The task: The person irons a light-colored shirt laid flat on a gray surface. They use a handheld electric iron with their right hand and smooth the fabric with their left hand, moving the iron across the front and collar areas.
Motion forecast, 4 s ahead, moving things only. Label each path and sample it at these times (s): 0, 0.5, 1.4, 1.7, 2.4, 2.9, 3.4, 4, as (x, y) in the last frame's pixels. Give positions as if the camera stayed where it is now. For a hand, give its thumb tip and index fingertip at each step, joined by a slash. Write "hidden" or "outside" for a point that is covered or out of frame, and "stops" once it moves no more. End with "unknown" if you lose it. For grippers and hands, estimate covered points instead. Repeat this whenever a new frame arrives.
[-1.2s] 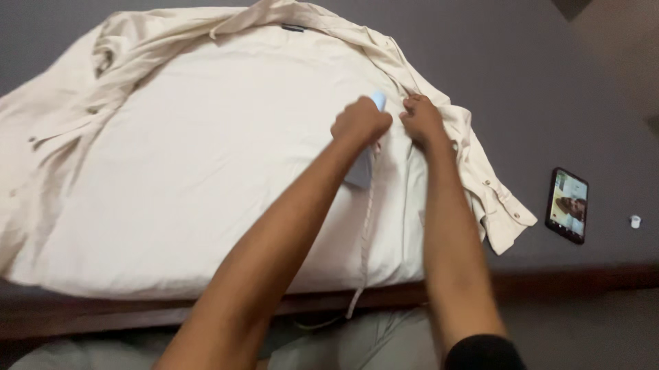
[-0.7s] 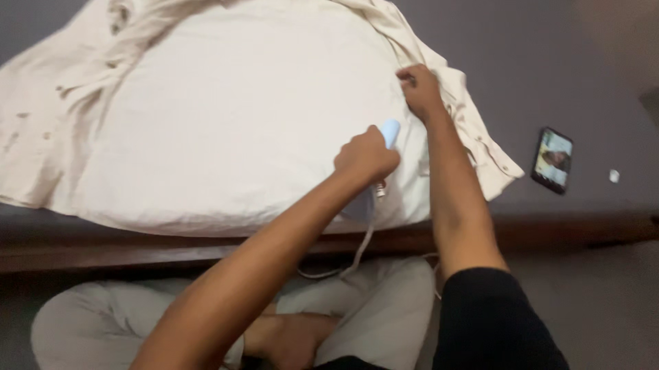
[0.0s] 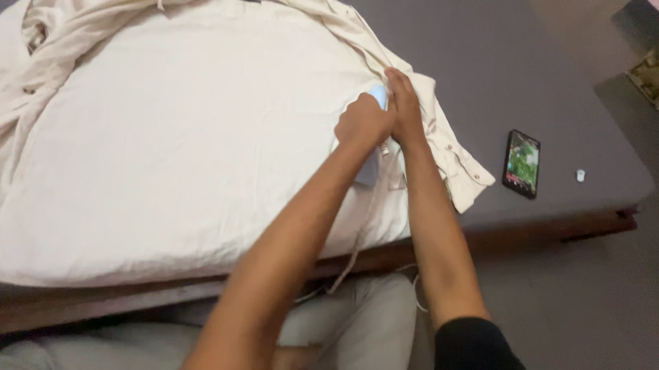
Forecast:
blue and white electric iron: (371, 134) (358, 77) (327, 90) (277, 176) (262, 156) (274, 57) (273, 48) (228, 177)
left hand: (391, 106)/(374, 112) (377, 55)/(366, 56) (338, 69)/(329, 64) (291, 154)/(281, 145) (271, 134)/(265, 128) (274, 35)/(271, 32) (276, 22)/(267, 17) (238, 152)/(224, 149)
right hand: (389, 92)/(386, 71) (390, 105)/(386, 83) (383, 101)/(380, 92) (374, 97)/(371, 91) (308, 99)/(318, 78) (321, 97)/(336, 83) (311, 98)/(324, 79) (311, 91)/(323, 71)

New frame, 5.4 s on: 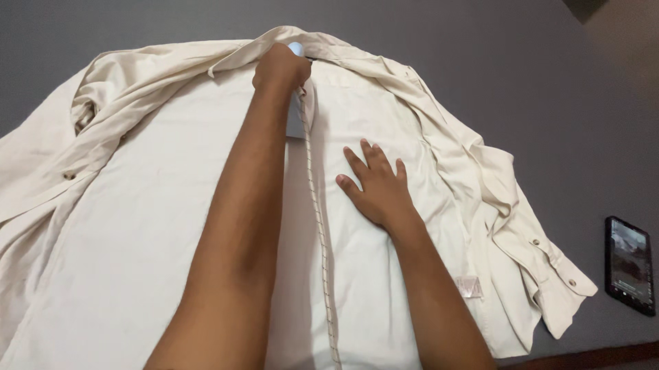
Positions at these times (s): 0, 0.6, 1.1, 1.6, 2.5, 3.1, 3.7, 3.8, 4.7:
blue and white electric iron: (298, 90) (264, 185) (218, 325) (247, 171) (243, 134) outside (177, 234) (195, 194) (201, 156)
left hand: (301, 70)/(292, 66) (273, 166)/(265, 168) (214, 323)/(209, 286) (250, 159)/(246, 161) (243, 126)/(237, 120) outside/(115, 316) (171, 223)/(172, 207) (189, 183)/(189, 174) (200, 149)/(200, 146)
right hand: (339, 178)/(347, 150) (337, 168)/(346, 137) (335, 167)/(343, 137) (343, 162)/(345, 137) (334, 168)/(338, 139) (325, 156)/(324, 136) (278, 165)/(284, 130) (281, 163)/(285, 125) (273, 169)/(274, 140)

